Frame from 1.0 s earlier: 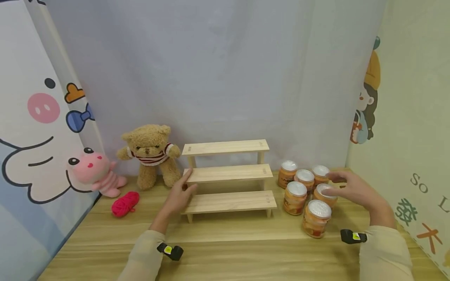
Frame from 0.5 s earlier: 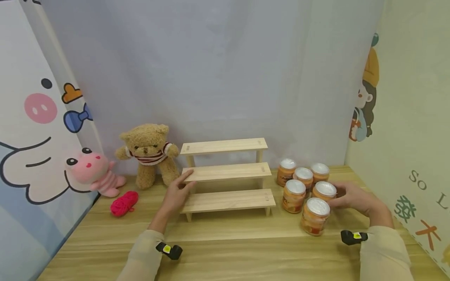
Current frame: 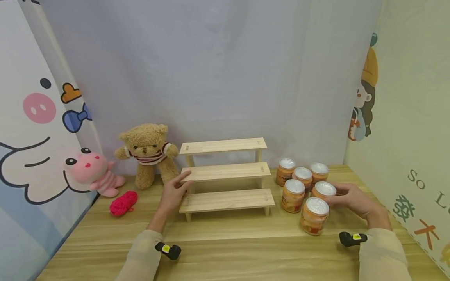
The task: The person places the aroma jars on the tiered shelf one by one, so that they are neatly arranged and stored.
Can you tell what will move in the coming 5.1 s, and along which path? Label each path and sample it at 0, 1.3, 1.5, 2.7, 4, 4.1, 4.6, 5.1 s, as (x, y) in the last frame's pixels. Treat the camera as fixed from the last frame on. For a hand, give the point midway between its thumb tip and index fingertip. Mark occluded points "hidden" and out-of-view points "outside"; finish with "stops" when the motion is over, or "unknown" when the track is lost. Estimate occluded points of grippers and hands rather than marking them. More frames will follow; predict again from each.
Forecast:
orange aroma jar with white lid: (323, 193) (285, 170) (266, 169) (205, 136) stops
right hand: (315, 190) (277, 161) (260, 158) (200, 128) (306, 160) (312, 160) (315, 162) (304, 169)

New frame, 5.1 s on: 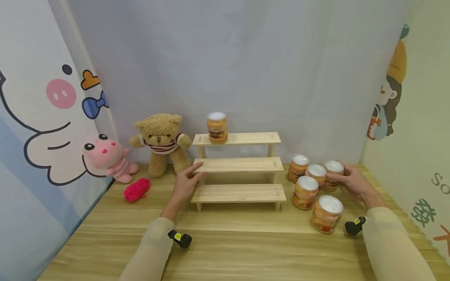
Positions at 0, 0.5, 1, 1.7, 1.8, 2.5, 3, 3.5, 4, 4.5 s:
orange aroma jar with white lid: (333, 176) (333, 176) (344, 172) (330, 153) (322, 153) (270, 143) (258, 131) (254, 128) stops
right hand: (318, 167) (318, 167) (333, 163) (318, 145) (310, 144) (261, 134) (249, 124) (245, 120) (247, 119) (272, 129)

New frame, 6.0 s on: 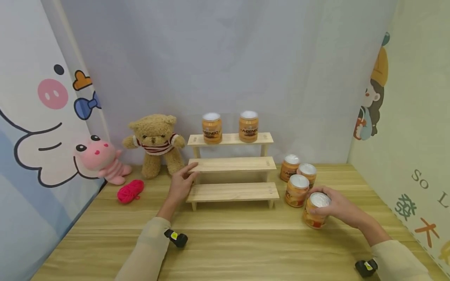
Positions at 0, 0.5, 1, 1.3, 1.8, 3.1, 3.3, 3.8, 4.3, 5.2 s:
orange aroma jar with white lid: (316, 211) (317, 211) (316, 209) (301, 203) (273, 186) (225, 156) (224, 155) (220, 154) stops
right hand: (302, 198) (305, 204) (301, 200) (290, 194) (264, 178) (217, 149) (217, 147) (213, 146) (212, 145) (239, 156)

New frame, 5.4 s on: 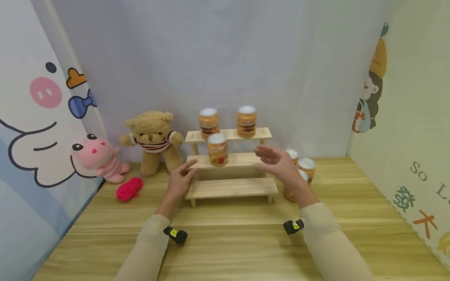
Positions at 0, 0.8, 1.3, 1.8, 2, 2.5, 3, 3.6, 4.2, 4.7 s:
orange aroma jar with white lid: (295, 188) (295, 188) (295, 187) (292, 187) (290, 186) (294, 179) (282, 166) (258, 154) (247, 150) (245, 148)
right hand: (251, 155) (283, 163) (281, 174) (282, 174) (280, 177) (284, 170) (274, 157) (251, 144) (240, 143) (236, 144)

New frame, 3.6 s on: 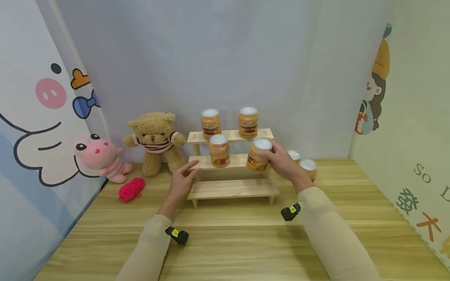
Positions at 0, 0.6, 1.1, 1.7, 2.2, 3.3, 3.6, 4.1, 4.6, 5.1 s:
orange aroma jar with white lid: (259, 155) (249, 151) stops
orange aroma jar with white lid: (308, 169) (308, 169) (308, 169) (308, 169) (308, 169) (308, 169) (313, 173) (310, 173) (309, 171) (290, 171)
right hand: (252, 145) (241, 144) (237, 145) (247, 145) (273, 148) (302, 154) (296, 160) (295, 163) (295, 161) (276, 162)

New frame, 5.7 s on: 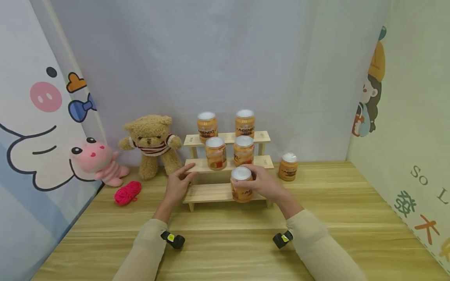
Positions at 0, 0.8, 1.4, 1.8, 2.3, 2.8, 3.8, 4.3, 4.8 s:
orange aroma jar with white lid: (242, 185) (219, 184) stops
right hand: (231, 175) (210, 175) (208, 174) (213, 173) (226, 174) (265, 160) (281, 157) (279, 157) (285, 154)

